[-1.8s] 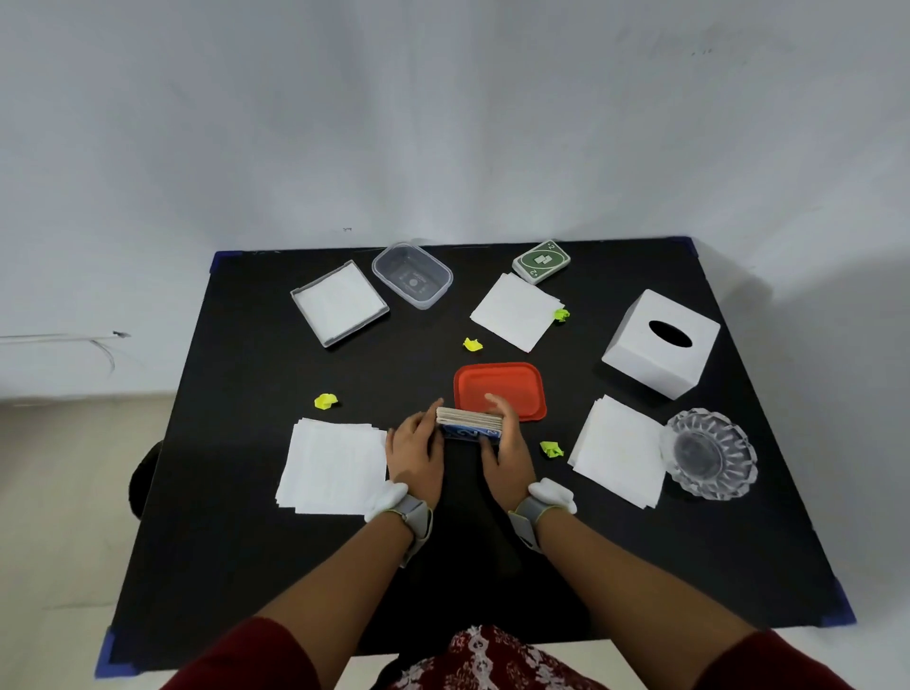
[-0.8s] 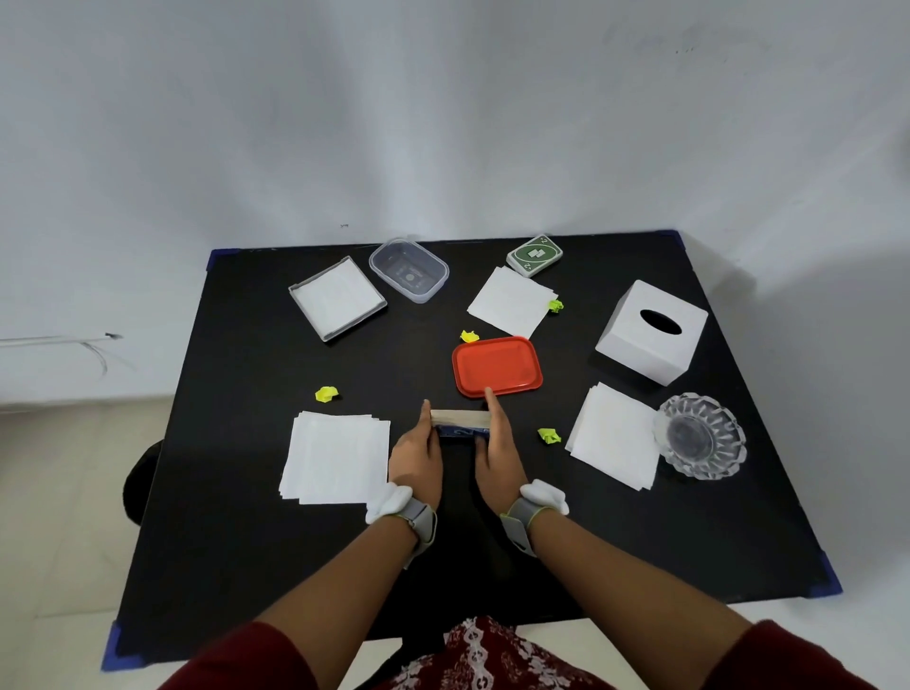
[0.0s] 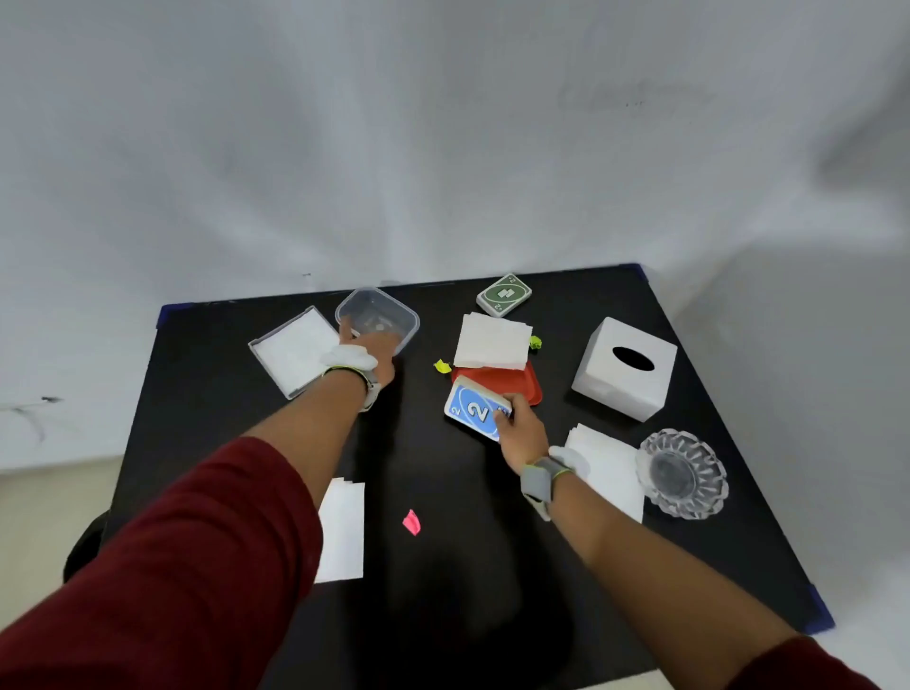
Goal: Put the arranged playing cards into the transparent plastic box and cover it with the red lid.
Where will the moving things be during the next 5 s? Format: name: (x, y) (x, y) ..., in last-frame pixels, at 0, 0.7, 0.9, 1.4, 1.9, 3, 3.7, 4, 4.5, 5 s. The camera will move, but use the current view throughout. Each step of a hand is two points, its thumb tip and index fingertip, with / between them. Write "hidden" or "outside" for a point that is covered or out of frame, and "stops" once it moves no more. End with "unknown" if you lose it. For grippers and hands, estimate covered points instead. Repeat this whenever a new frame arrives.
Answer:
card stack with blue top card: (476, 408) (436, 484) (425, 481) (434, 484) (434, 484) hidden hidden hidden hidden hidden
card stack with green top card: (503, 294) (503, 294) (503, 294) (503, 291) (507, 309) (441, 478) (441, 478) hidden hidden hidden
transparent plastic box: (378, 319) (433, 488) (429, 482) (437, 479) (437, 479) (437, 474) (441, 480) (441, 480) (441, 480) (443, 488)
red lid: (500, 384) (500, 384) (500, 384) (500, 384) (500, 384) (504, 390) (451, 420) (427, 472) (441, 489) (442, 478)
left hand: (377, 360)/(387, 342) (395, 463)/(400, 454) (391, 457)/(401, 450) (389, 428)/(396, 419) (418, 430)/(420, 419) (394, 473)/(390, 445) (433, 435)/(430, 409) (400, 484)/(376, 469) (392, 465)/(393, 459) (399, 465)/(404, 467)
right hand: (499, 412)/(498, 402) (454, 465)/(457, 450) (448, 466)/(451, 446) (495, 305)/(500, 300) (508, 313)/(529, 287) (478, 408)/(474, 391) (453, 406)/(444, 389) (474, 460)/(464, 434) (474, 448)/(474, 442) (478, 453)/(475, 451)

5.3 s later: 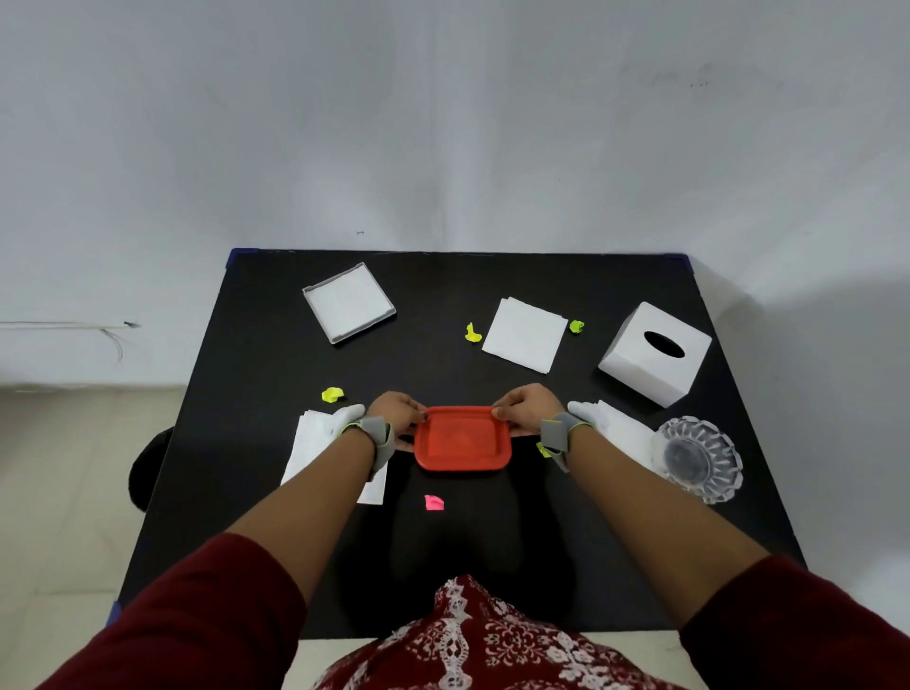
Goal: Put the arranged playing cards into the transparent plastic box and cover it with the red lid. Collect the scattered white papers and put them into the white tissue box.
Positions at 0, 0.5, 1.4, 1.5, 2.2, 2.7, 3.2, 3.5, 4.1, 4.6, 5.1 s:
transparent plastic box: (462, 444) (463, 457) (463, 462) (462, 461) (459, 347) (459, 339) stops
red lid: (462, 438) (463, 451) (463, 456) (463, 456) (458, 341) (459, 333) stops
stack of white papers: (525, 334) (525, 334) (525, 334) (525, 334) (525, 334) (497, 404) (507, 416) (488, 456) (481, 450) (476, 446) (485, 467)
stack of white papers: (626, 432) (626, 432) (626, 432) (626, 432) (626, 432) (626, 432) (626, 432) (620, 468) (587, 487) (607, 445) (513, 491)
left hand: (421, 418)/(429, 416) (416, 480)/(419, 462) (429, 492)/(433, 409) (435, 491)/(434, 408) (425, 396)/(410, 346) (434, 438)/(433, 421) (462, 443)/(452, 427) (482, 450)/(488, 446) (476, 451)/(477, 440) (468, 449)/(477, 432) (425, 431)/(486, 438)
right hand: (494, 413)/(492, 412) (503, 477)/(498, 450) (490, 481)/(485, 410) (486, 492)/(488, 412) (465, 376)/(498, 328) (516, 401)/(513, 366) (511, 430)/(512, 414) (580, 434)/(585, 416) (587, 486)/(600, 439) (588, 416)/(593, 402) (527, 446)/(517, 416)

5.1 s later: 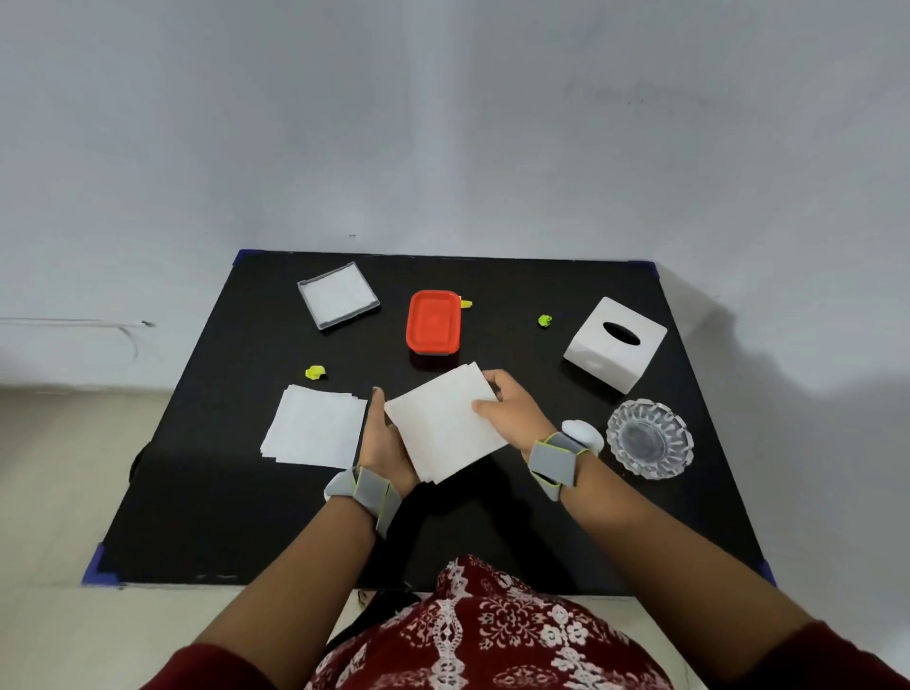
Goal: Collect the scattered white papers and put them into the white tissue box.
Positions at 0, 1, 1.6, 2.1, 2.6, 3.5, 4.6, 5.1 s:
stack of white papers: (442, 428) (301, 423) (204, 398) (250, 366) (267, 374) (285, 363) (377, 398) (389, 404)
stack of white papers: (446, 421) (299, 422) (200, 397) (247, 365) (265, 371) (282, 359) (376, 398) (388, 403)
stack of white papers: (316, 427) (316, 427) (313, 412) (251, 364) (269, 371) (282, 353) (377, 398) (388, 403)
left hand: (385, 387)/(441, 398) (269, 409)/(289, 410) (192, 385)/(207, 389) (246, 348)/(271, 348) (239, 332)/(278, 339) (236, 334)/(302, 339) (358, 411)/(374, 386) (377, 402)/(380, 386)
right hand: (477, 405)/(471, 381) (392, 418)/(391, 404) (327, 407)/(339, 397) (274, 355)/(276, 351) (300, 389)/(335, 336) (319, 355)/(316, 330) (398, 408)/(401, 397) (512, 370)/(534, 335)

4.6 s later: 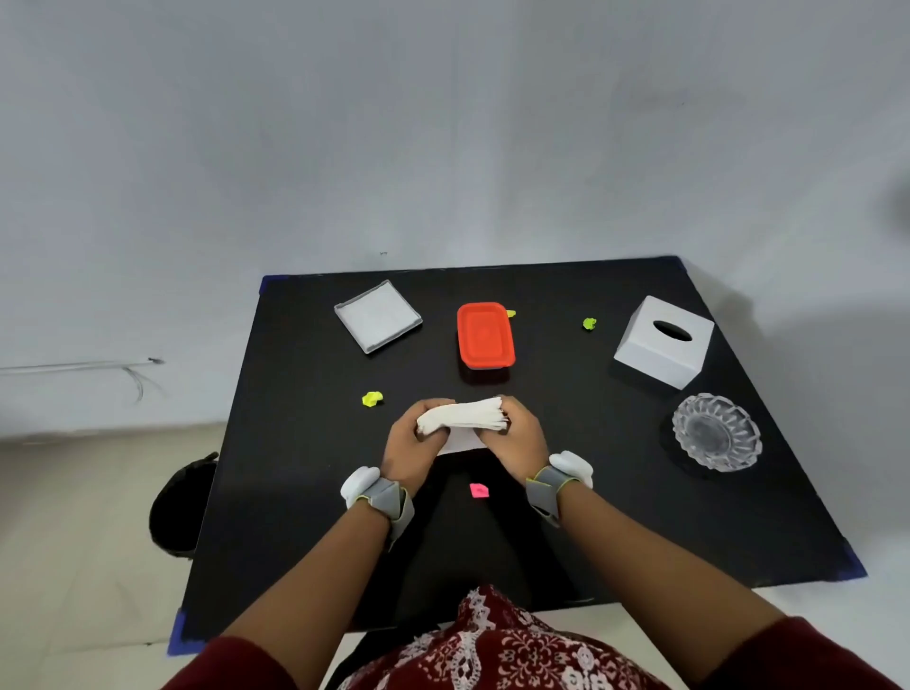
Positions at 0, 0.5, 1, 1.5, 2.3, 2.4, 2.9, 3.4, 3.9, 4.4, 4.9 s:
stack of white papers: (462, 423) (466, 426) (443, 410) (383, 412) (447, 397) (450, 400) (441, 415) (442, 418) (445, 427) stops
stack of white papers: (462, 423) (466, 426) (443, 410) (383, 412) (447, 397) (450, 400) (441, 415) (442, 418) (445, 427) stops
stack of white papers: (462, 423) (469, 426) (447, 411) (385, 412) (447, 397) (449, 400) (440, 415) (441, 417) (445, 427) stops
white tissue box: (664, 341) (664, 341) (611, 370) (463, 413) (445, 430) stops
gray square tissue box base: (378, 316) (378, 316) (378, 316) (378, 316) (378, 316) (378, 316) (378, 316) (378, 316) (378, 316) (377, 325) (437, 380)
left hand: (441, 438)/(456, 410) (457, 426)/(455, 408) (437, 412)/(429, 398) (369, 413)/(365, 400) (427, 387)/(430, 377) (423, 388)/(425, 378) (414, 403)/(405, 361) (414, 422)/(417, 384) (383, 358)/(381, 343) (354, 355)/(357, 356) (375, 391)/(386, 377)
right hand: (479, 430)/(478, 418) (581, 379)/(597, 341) (599, 412)/(598, 363) (467, 406)/(478, 393) (466, 379)/(481, 362) (469, 396)/(489, 369) (462, 411)/(466, 374) (452, 420)/(451, 377) (440, 390)/(440, 376) (447, 363)/(436, 343) (462, 380)/(447, 361)

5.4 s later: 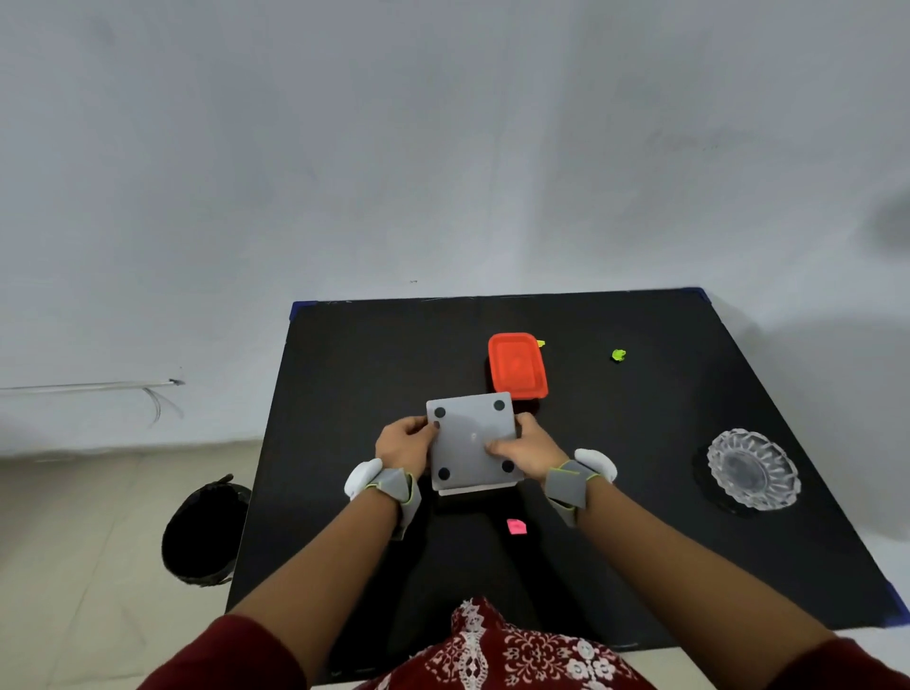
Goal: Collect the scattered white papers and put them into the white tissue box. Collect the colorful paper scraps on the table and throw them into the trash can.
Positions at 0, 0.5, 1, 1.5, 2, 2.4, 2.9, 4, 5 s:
transparent plastic box: (518, 371) (518, 371) (518, 371) (518, 371) (518, 371) (518, 371) (518, 371) (511, 356) (510, 446)
red lid: (518, 366) (518, 366) (518, 366) (518, 366) (518, 366) (518, 366) (518, 366) (510, 351) (510, 444)
white tissue box: (475, 469) (475, 469) (484, 470) (484, 472) (481, 462) (446, 422) (383, 364) (368, 326) (368, 325)
left hand: (436, 425)/(437, 423) (438, 427)/(435, 417) (464, 461)/(452, 398) (456, 484)/(457, 407) (456, 464)/(459, 424) (389, 382)/(424, 423) (333, 347)/(345, 360) (381, 336)/(375, 315) (579, 419)/(588, 402)
right hand: (487, 447)/(502, 429) (507, 436)/(509, 409) (504, 477)/(503, 395) (509, 479)/(497, 398) (508, 463)/(491, 413) (463, 405)/(464, 400) (398, 340)/(402, 347) (485, 380)/(519, 337) (618, 422)/(605, 399)

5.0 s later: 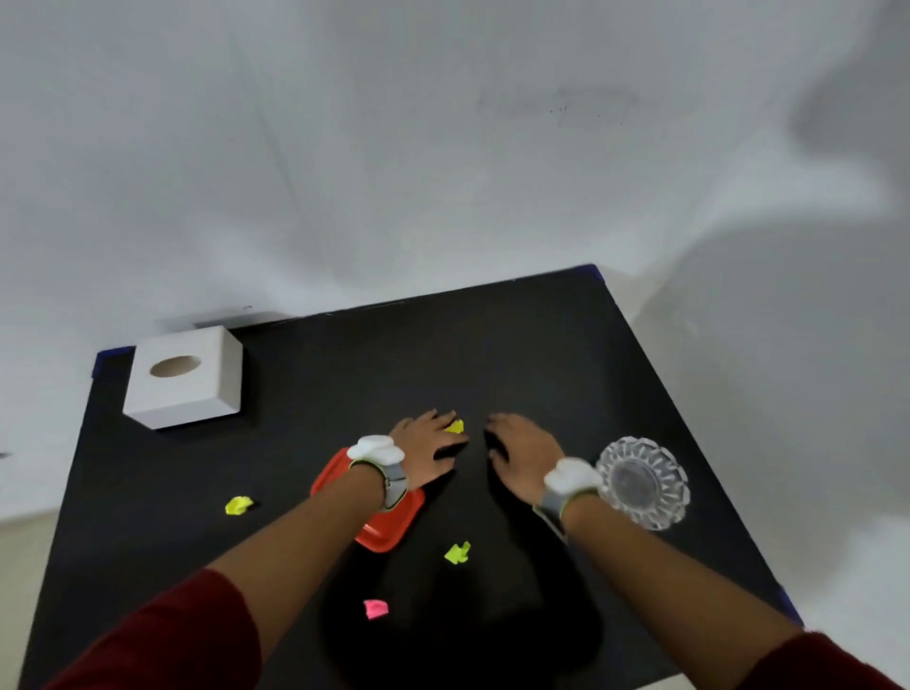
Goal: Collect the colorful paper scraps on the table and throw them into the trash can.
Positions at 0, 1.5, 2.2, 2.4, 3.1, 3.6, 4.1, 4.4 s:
transparent plastic box: (370, 506) (370, 506) (377, 506) (419, 432) (532, 322) stops
red lid: (370, 504) (370, 504) (377, 503) (419, 428) (532, 317) stops
glass ashtray: (643, 482) (401, 347) stops
green paper scrap: (502, 364) (502, 364) (502, 364) (502, 364) (502, 364) (507, 481) (477, 531) (455, 567)
left hand: (453, 456)/(467, 429) (372, 366)/(378, 350) (338, 470)/(347, 459) (374, 413)/(380, 403) (495, 331)/(487, 315) (437, 429)/(448, 414) (360, 530)/(376, 511) (326, 630)/(302, 584)
right hand: (497, 452)/(486, 422) (428, 359)/(429, 353) (405, 493)/(420, 487) (447, 428)/(459, 414) (573, 322)/(566, 307) (508, 484)/(500, 467) (448, 482)/(461, 481) (442, 575)/(456, 558)

